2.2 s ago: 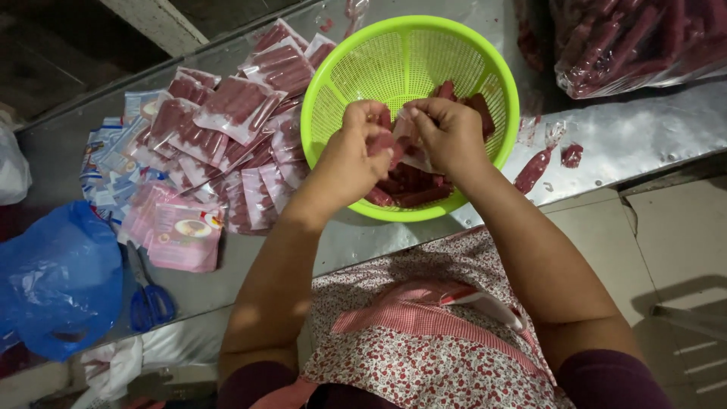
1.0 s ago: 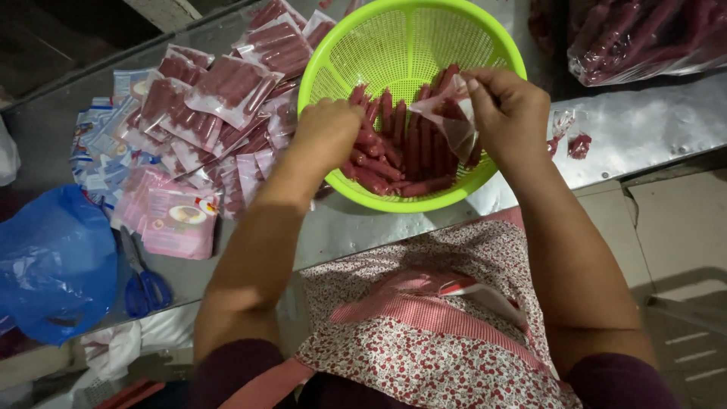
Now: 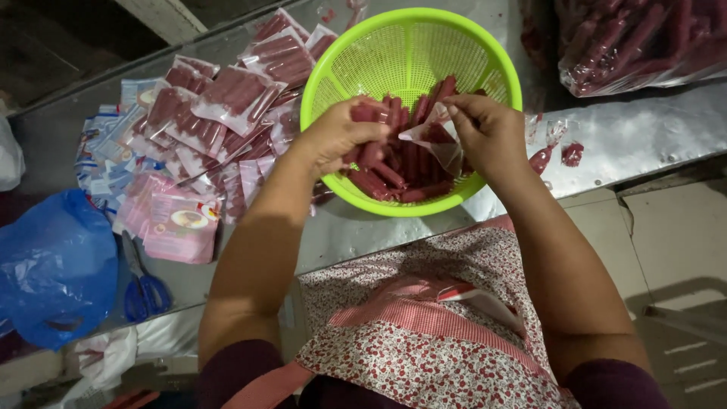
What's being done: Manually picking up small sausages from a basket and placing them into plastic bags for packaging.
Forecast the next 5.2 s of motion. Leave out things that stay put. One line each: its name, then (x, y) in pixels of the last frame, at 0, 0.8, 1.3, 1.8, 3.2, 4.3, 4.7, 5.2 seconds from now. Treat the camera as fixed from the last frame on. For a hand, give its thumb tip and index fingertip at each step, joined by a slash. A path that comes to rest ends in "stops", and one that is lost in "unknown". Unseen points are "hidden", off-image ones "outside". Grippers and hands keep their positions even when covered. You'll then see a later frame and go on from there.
pink and clear plastic bag: (437, 137) (431, 152) (422, 146) (419, 146) (386, 120) (390, 145) (379, 150) (399, 151)
bunch of red sausages: (366, 123) (402, 141) (397, 122) (398, 115) (387, 133) (391, 151) (381, 153) (402, 157)
left hand: (387, 132)/(387, 111) (409, 168)/(418, 120) (410, 149)/(396, 89) (415, 135)/(397, 83) (378, 128)/(372, 87) (352, 145)/(349, 99) (339, 119)/(322, 85) (390, 144)/(378, 142)
right hand: (450, 107)/(443, 96) (423, 114)/(415, 104) (419, 106)/(412, 99) (423, 100)/(413, 94) (402, 159)/(397, 107) (393, 132)/(390, 121) (419, 114)/(379, 118) (417, 121)/(388, 114)

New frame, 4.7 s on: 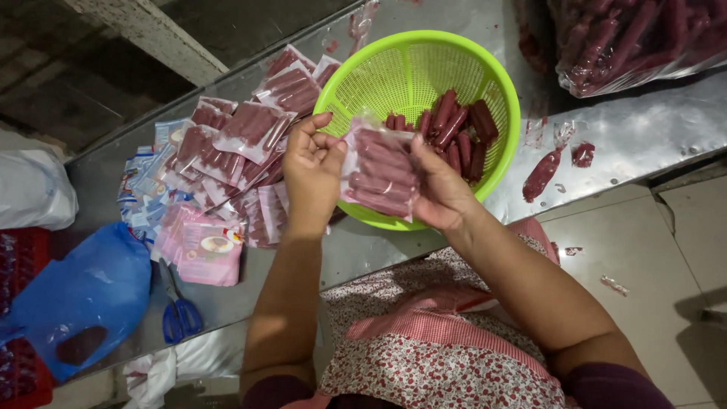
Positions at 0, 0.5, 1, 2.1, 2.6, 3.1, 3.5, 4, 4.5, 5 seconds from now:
pink and clear plastic bag: (381, 170) (402, 169) (384, 179) (267, 212) stops
pink and clear plastic bag: (210, 252) (210, 252) (210, 252) (223, 251) (210, 248) (280, 206) (351, 171) (440, 122) (446, 118) (449, 94)
bunch of red sausages: (383, 173) (405, 174) (386, 188) (267, 214) stops
left hand: (342, 144)/(324, 115) (393, 162)/(381, 162) (370, 160)/(369, 161) (195, 252)/(190, 252) (167, 255)/(182, 266) (259, 204)/(255, 181) (328, 163)/(327, 146) (438, 122)/(428, 107) (458, 103)/(449, 92) (426, 70)/(429, 66)
right hand: (416, 133)/(381, 140) (412, 141)/(388, 135) (401, 159)/(376, 145) (401, 169)/(397, 159) (392, 173)/(385, 165) (303, 259)/(295, 213) (364, 196)/(357, 172) (427, 98)/(433, 102) (449, 98)/(452, 92) (493, 67)/(495, 89)

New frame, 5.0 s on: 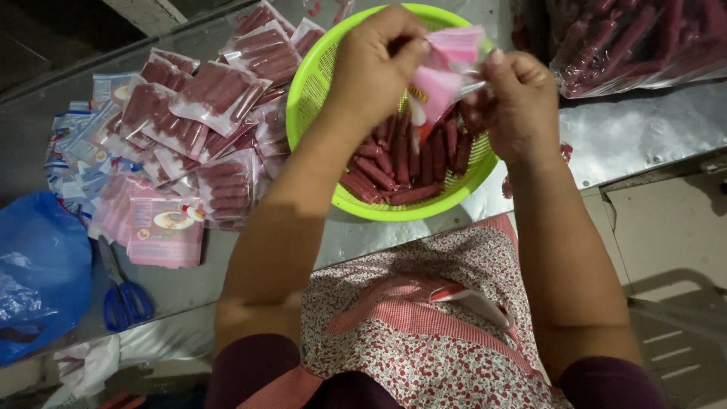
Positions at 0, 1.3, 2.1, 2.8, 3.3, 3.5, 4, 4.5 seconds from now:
pink and clear plastic bag: (443, 77) (486, 93) (476, 98) (444, 96) (402, 119) (402, 118) (405, 132) (391, 147)
bunch of red sausages: hidden (378, 107) (370, 123) (383, 154) (385, 183) (385, 180) (368, 174) (377, 169)
left hand: (423, 48)/(428, 43) (368, 110)/(380, 94) (356, 128)/(365, 117) (385, 160)/(396, 132) (389, 169)/(404, 161) (389, 171)/(406, 162) (383, 170)/(388, 138) (389, 160)/(394, 141)
right hand: (491, 54)/(490, 78) (486, 92)/(494, 64) (477, 99)/(477, 76) (450, 108)/(443, 89) (420, 122)/(409, 104) (413, 126)/(402, 111) (406, 131)/(398, 122) (393, 131)/(387, 123)

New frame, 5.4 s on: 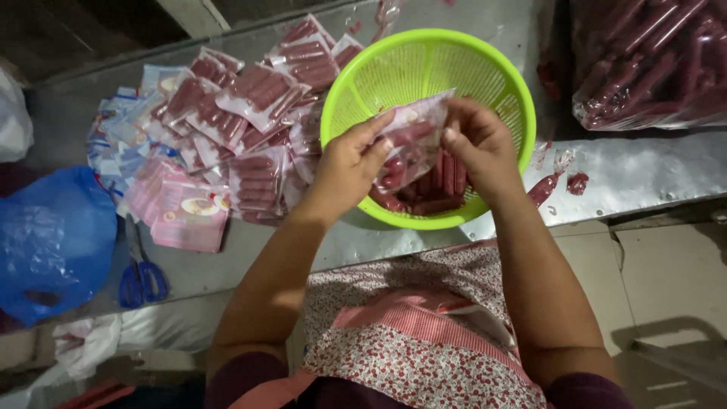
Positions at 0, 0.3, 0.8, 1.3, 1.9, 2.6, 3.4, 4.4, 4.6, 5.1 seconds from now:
pink and clear plastic bag: (407, 142) (405, 127) (392, 135) (389, 146) (389, 147) (398, 152) (403, 155) (399, 157) (396, 164) (393, 172)
bunch of red sausages: (402, 157) (399, 149) (395, 157) (387, 163) (387, 166) (386, 164) (397, 166) (402, 162) (396, 166) (391, 179)
left hand: (389, 145)/(396, 112) (379, 128)/(377, 82) (385, 196)/(392, 118) (355, 185)/(355, 153) (349, 176)/(359, 163) (347, 169)/(341, 148) (356, 172)/(354, 128) (338, 148)/(336, 123) (382, 156)/(355, 122) (373, 155)/(368, 152)
right hand: (443, 132)/(443, 98) (417, 180)/(418, 122) (431, 140)/(404, 121) (410, 174)/(387, 151) (424, 150)/(392, 149) (416, 152)/(403, 144) (413, 155)/(399, 139) (399, 152)/(401, 143) (416, 145)/(399, 146) (415, 146)/(401, 149)

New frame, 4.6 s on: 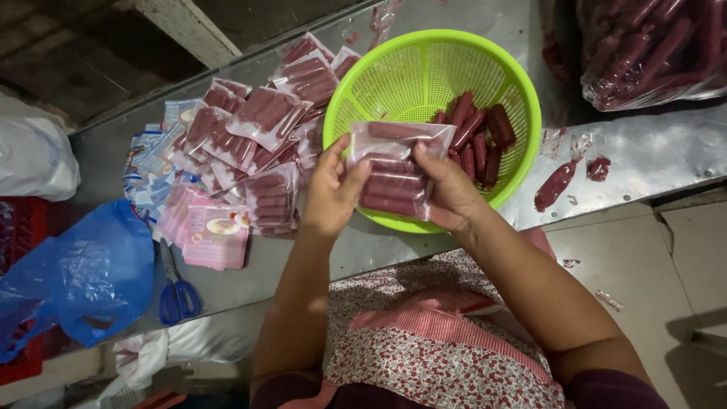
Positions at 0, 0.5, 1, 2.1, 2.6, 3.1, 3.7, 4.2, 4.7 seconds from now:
pink and clear plastic bag: (396, 168) (394, 176) (312, 211) (292, 176) stops
pink and clear plastic bag: (216, 235) (216, 235) (216, 235) (219, 231) (255, 223) (323, 207) (343, 222) (378, 222) (374, 218)
bunch of red sausages: (396, 170) (393, 184) (314, 214) (295, 177) stops
left hand: (375, 164)/(351, 132) (371, 162)/(368, 159) (286, 205)/(282, 208) (217, 224)/(197, 232) unknown
right hand: (413, 149)/(398, 150) (413, 149)/(403, 152) (431, 166)/(426, 146) (401, 237)/(387, 211) (373, 245)/(366, 218) (347, 253)/(331, 233) (374, 252)/(364, 239) (373, 250)/(372, 243) (385, 224)/(380, 200)

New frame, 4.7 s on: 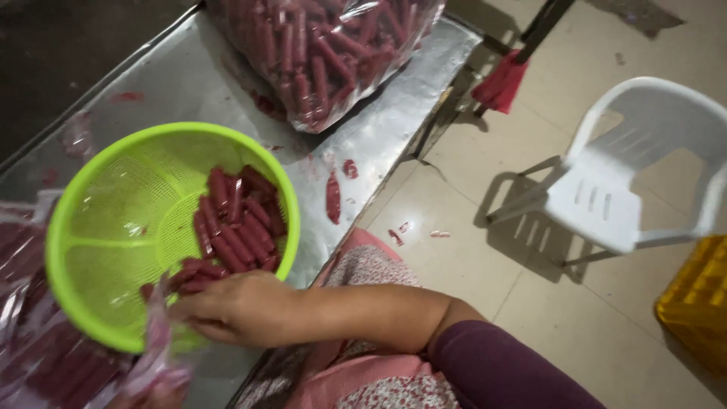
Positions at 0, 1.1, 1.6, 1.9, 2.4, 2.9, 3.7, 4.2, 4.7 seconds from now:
pink and clear plastic bag: (157, 347) (304, 284) (359, 253) (360, 252) (368, 244) (362, 206) (168, 250) (194, 257) (198, 247)
bunch of red sausages: hidden hidden (220, 210) (211, 207) (182, 195) (219, 181) (174, 303) (179, 286) (177, 293)
right hand: (196, 331)/(175, 311) (341, 269)/(322, 258) (380, 236)/(365, 224) (379, 237)/(364, 223) (387, 230)/(373, 217) (385, 194)/(373, 183) (182, 235)/(162, 227) (176, 236)/(164, 233) (174, 243)/(161, 238)

